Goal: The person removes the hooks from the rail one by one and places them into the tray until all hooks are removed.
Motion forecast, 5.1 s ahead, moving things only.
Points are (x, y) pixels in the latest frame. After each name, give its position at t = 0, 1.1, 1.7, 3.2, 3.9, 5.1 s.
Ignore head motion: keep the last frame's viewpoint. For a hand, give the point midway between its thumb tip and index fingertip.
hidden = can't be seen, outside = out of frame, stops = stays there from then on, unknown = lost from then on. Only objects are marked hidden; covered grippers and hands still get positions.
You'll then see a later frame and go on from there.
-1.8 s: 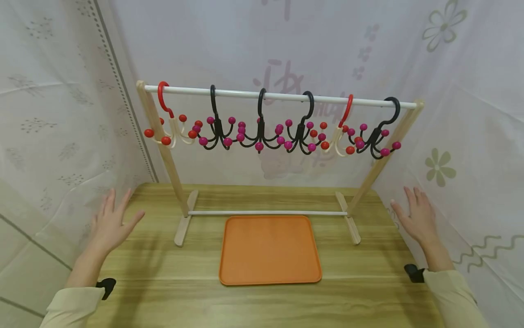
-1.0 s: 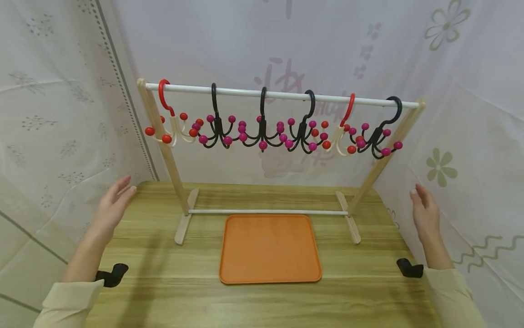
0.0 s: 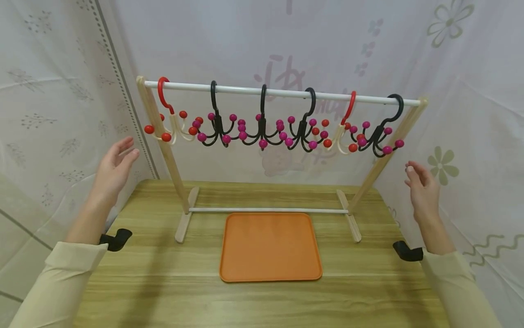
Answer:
black multi-prong hook with magenta balls: (377, 134) (377, 134) (377, 134) (384, 127) (378, 153) (319, 211)
left hand: (123, 141) (137, 108) (144, 104) (149, 109) stops
right hand: (405, 164) (415, 136) (399, 119) (399, 101) (392, 134) (324, 208)

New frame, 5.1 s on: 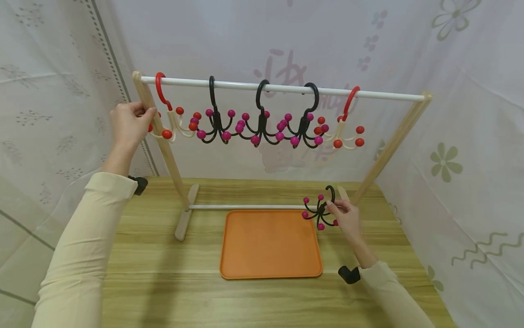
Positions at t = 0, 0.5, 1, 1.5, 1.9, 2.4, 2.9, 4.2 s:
black multi-prong hook with magenta balls: (321, 210) (305, 220) (301, 223) stops
red and cream multi-prong hook: (341, 128) (341, 128) (341, 128) (341, 128) (341, 128) (341, 128) (343, 128) (349, 136)
right hand: (326, 207) (306, 217) (298, 221) (307, 212) (336, 178) (367, 123) (348, 105) (358, 117)

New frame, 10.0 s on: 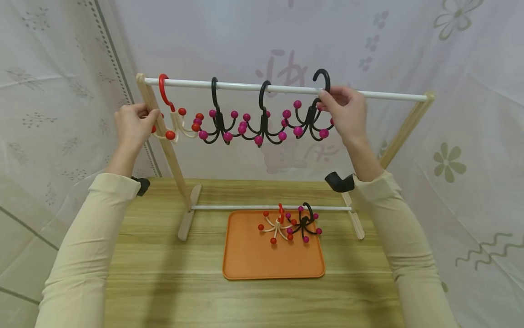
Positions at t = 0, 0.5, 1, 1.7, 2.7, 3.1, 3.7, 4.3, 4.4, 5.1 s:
black multi-prong hook with magenta balls: (311, 116) (314, 131) (305, 159) (280, 193) (251, 222) (249, 227) stops
right hand: (315, 91) (319, 108) (309, 143) (279, 183) (246, 217) (241, 223) (238, 224) (241, 217) (244, 214) (282, 176)

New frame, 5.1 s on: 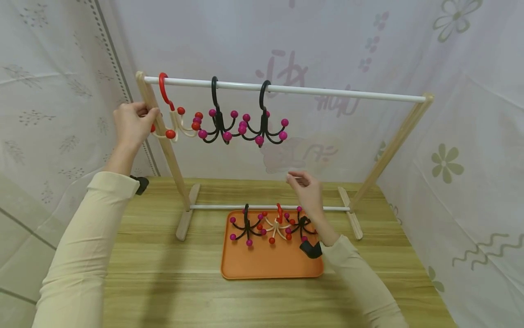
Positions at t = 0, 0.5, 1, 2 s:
right hand: (281, 175) (282, 131) (260, 111) (259, 101)

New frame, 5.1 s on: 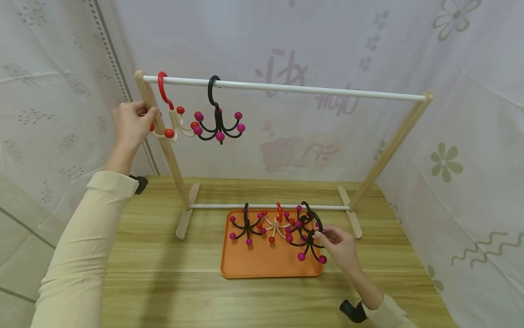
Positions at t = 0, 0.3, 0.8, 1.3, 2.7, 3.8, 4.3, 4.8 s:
black multi-prong hook with magenta balls: (310, 240) (307, 245) (305, 248) stops
left hand: (147, 106) (148, 106) (148, 106) (147, 105) (148, 106) (144, 101) (151, 87) (196, 104)
right hand: (312, 235) (309, 243) (305, 247) (303, 249) (390, 158) (396, 135) stops

